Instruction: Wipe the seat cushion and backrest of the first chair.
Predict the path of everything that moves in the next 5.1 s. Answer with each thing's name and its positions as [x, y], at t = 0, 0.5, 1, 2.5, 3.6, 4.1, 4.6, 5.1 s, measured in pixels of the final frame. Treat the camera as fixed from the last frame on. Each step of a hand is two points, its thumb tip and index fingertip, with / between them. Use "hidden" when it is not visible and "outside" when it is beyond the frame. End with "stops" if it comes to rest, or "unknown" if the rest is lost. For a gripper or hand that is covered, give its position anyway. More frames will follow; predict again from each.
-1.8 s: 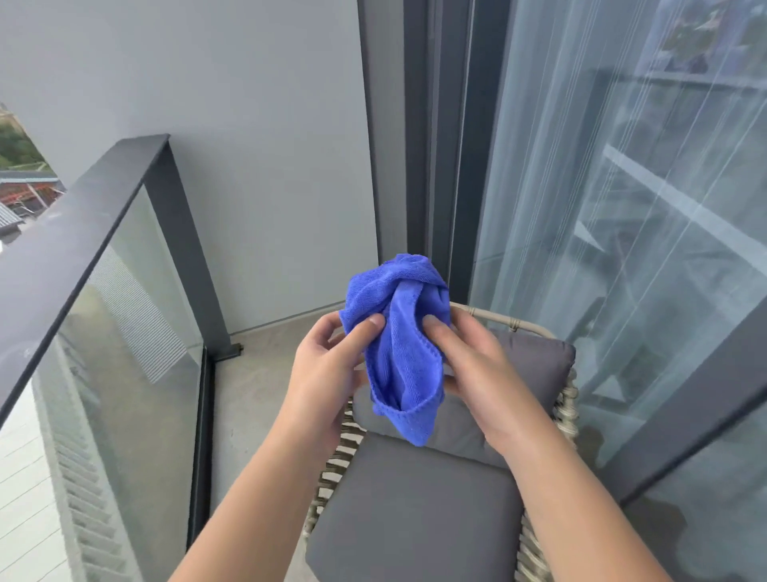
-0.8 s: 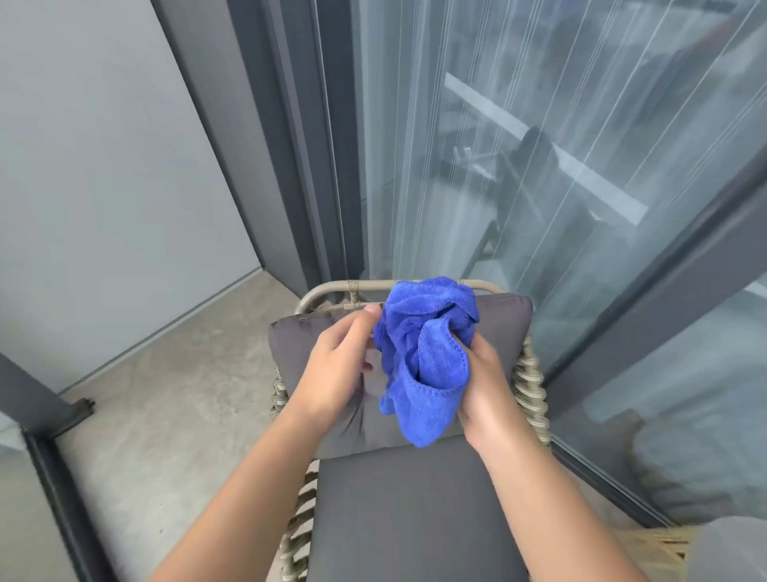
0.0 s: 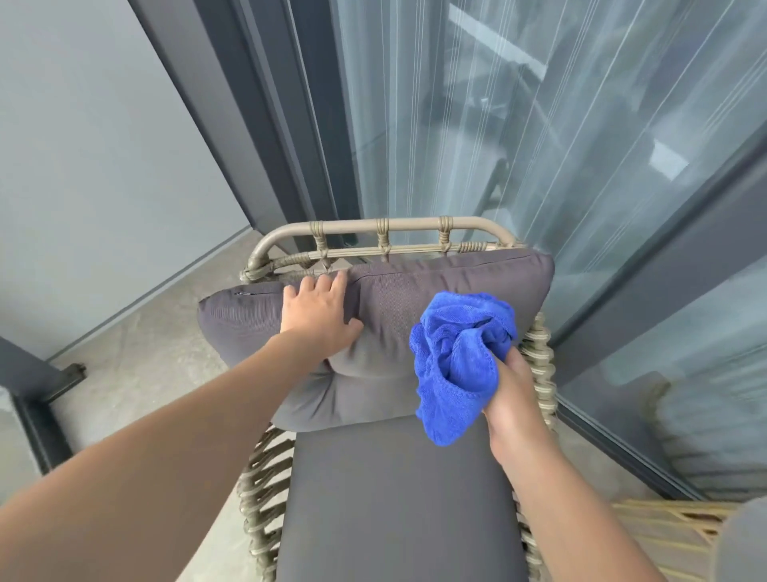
blue microfiber cloth: [460, 358] [434, 436] [404, 497] [434, 423] [432, 385] [379, 446] [347, 467] [325, 480]
gray tufted back cushion: [381, 336] [404, 437] [417, 470] [401, 425] [389, 364] [425, 475] [427, 480] [417, 478]
left hand: [357, 319]/[340, 270] [378, 504]/[360, 437] [357, 525]/[345, 488] [339, 465]/[337, 454] [350, 402]/[343, 388] [366, 532]/[335, 475] [327, 532]/[298, 480] [283, 507]/[267, 489]
right hand: [458, 346]/[459, 333] [433, 419]/[428, 400] [401, 471]/[401, 468] [442, 399]/[435, 392] [432, 364]/[433, 357] [379, 429]/[378, 420] [345, 460]/[348, 441] [327, 496]/[317, 462]

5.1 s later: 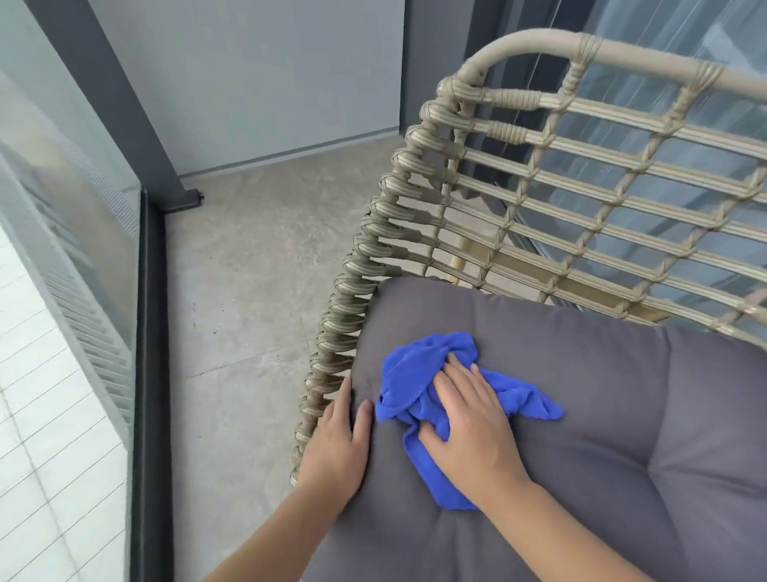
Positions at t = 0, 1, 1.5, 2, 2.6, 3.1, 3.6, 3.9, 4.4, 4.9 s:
blue microfiber cloth: [431, 396] [446, 321] [607, 341] [593, 340] [407, 321] [325, 442] [336, 470] [417, 457] [471, 540] [460, 540]
left hand: [364, 399]/[348, 369] [363, 404]/[369, 365] [383, 389]/[373, 371] [376, 390]/[359, 363] [366, 391]/[357, 364] [277, 450]/[312, 457] [272, 480]/[303, 483] [370, 458]/[362, 424] [414, 455]/[388, 425] [410, 458]/[381, 426]
right hand: [426, 416]/[428, 369] [443, 330]/[441, 293] [609, 345]/[617, 312] [582, 340]/[594, 311] [399, 335]/[399, 306] [335, 471]/[323, 451] [353, 513]/[321, 465] [429, 522]/[403, 453] outside/[455, 529] outside/[444, 531]

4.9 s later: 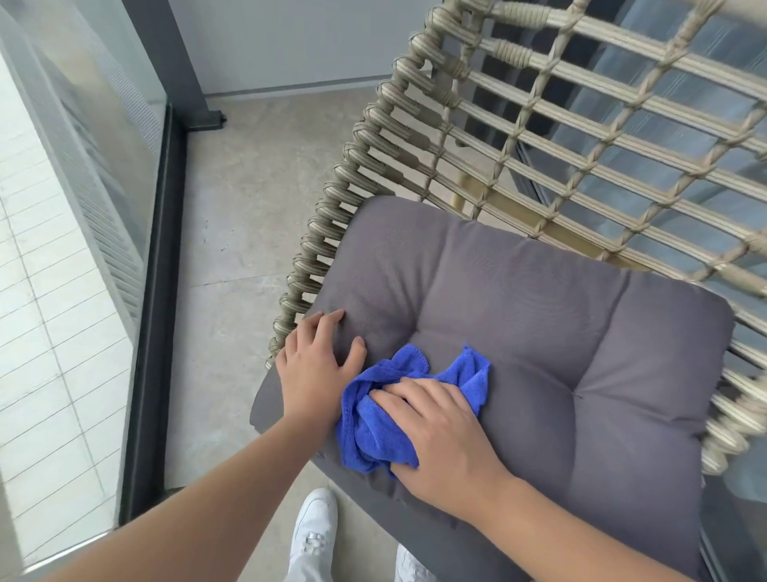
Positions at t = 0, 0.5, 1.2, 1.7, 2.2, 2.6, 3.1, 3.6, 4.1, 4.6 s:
blue microfiber cloth: [389, 408] [401, 358] [428, 312] [603, 272] [544, 244] [407, 237] [481, 250] [574, 279] [630, 306] [668, 363]
left hand: [360, 339]/[342, 315] [357, 336]/[342, 312] [364, 333]/[347, 316] [389, 296]/[366, 256] [392, 288]/[372, 250] [392, 290]/[371, 264] [416, 306]/[392, 264] [483, 354]/[459, 312] [488, 356]/[466, 307] [487, 360]/[464, 307]
right hand: [396, 456]/[377, 398] [413, 384]/[399, 336] [435, 342]/[432, 286] [599, 283]/[621, 258] [531, 253]/[549, 233] [396, 268]/[408, 222] [487, 266]/[488, 220] [576, 288]/[585, 251] [635, 317]/[652, 279] [650, 376]/[682, 338]

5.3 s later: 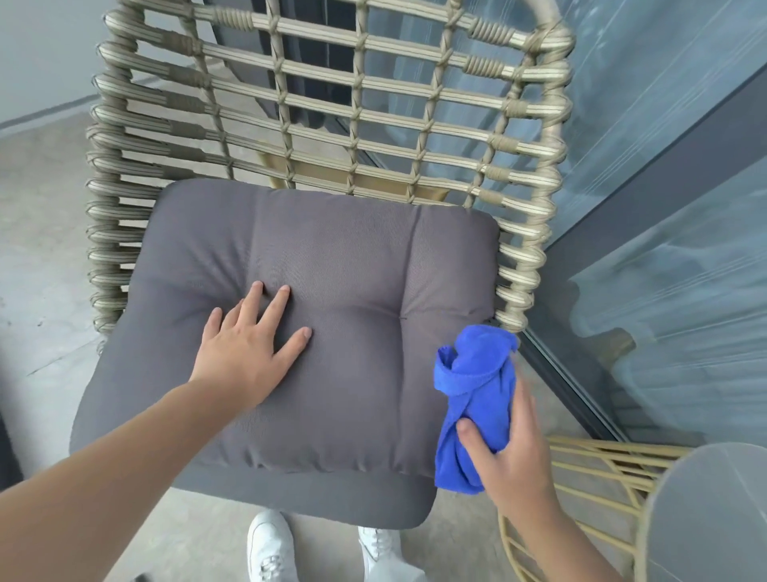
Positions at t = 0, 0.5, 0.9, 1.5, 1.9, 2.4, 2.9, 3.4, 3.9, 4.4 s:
blue microfiber cloth: [476, 402] [418, 372] [205, 351] [165, 339] [283, 316] [404, 290] [433, 244] [279, 227] [227, 272] [282, 311]
left hand: [304, 328]/[281, 284] [290, 332]/[271, 297] [152, 347]/[165, 309] [130, 369]/[82, 320] [218, 346]/[172, 304] [234, 339]/[192, 306] [234, 333]/[198, 297] [233, 336]/[195, 296] [178, 342]/[127, 311] [158, 343]/[123, 360]
right hand: [462, 419]/[497, 359] [396, 379]/[435, 331] [181, 374]/[208, 304] [186, 355]/[166, 316] [312, 333]/[289, 296] [424, 307]/[410, 263] [426, 250]/[448, 230] [285, 253]/[295, 209] [240, 295]/[237, 259] [280, 321]/[281, 292]

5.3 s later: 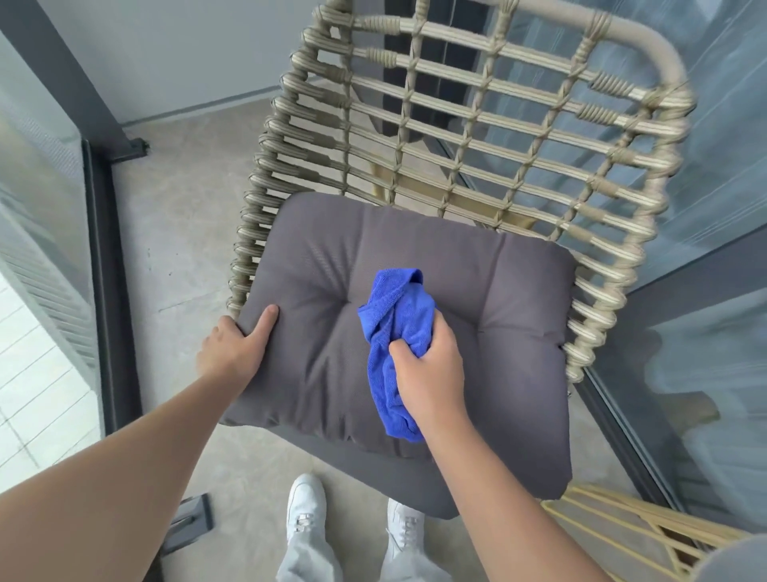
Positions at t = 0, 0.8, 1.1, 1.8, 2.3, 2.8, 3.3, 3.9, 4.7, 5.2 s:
blue microfiber cloth: [399, 336] [517, 273] [602, 252] hidden hidden hidden hidden hidden hidden [701, 407]
gray tufted back cushion: [407, 336] [384, 293] [336, 271] [598, 370] outside outside outside outside outside outside
left hand: [274, 303]/[245, 336] [275, 212]/[269, 306] [110, 107]/[146, 245] unknown
right hand: [399, 348]/[401, 324] [521, 281]/[518, 236] [621, 267]/[629, 185] unknown

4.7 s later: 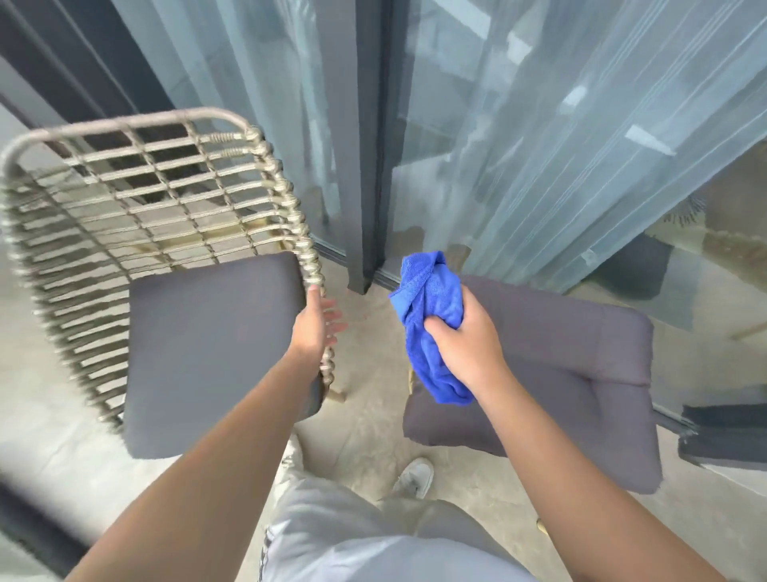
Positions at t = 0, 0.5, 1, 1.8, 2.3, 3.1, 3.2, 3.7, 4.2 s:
blue microfiber cloth: [429, 322] [171, 300] [71, 292] [152, 311] [129, 282] [120, 312] [119, 324] [137, 304] [144, 299]
left hand: [317, 288]/[341, 306] [48, 303]/[95, 315] outside [60, 314]/[45, 324] stops
right hand: [433, 322]/[430, 301] [167, 301]/[171, 277] [67, 286]/[68, 256] [148, 308]/[157, 279] [130, 289]/[128, 270] [128, 333]/[119, 309] [128, 344]/[117, 320] [152, 314]/[135, 292] [155, 319]/[144, 294]

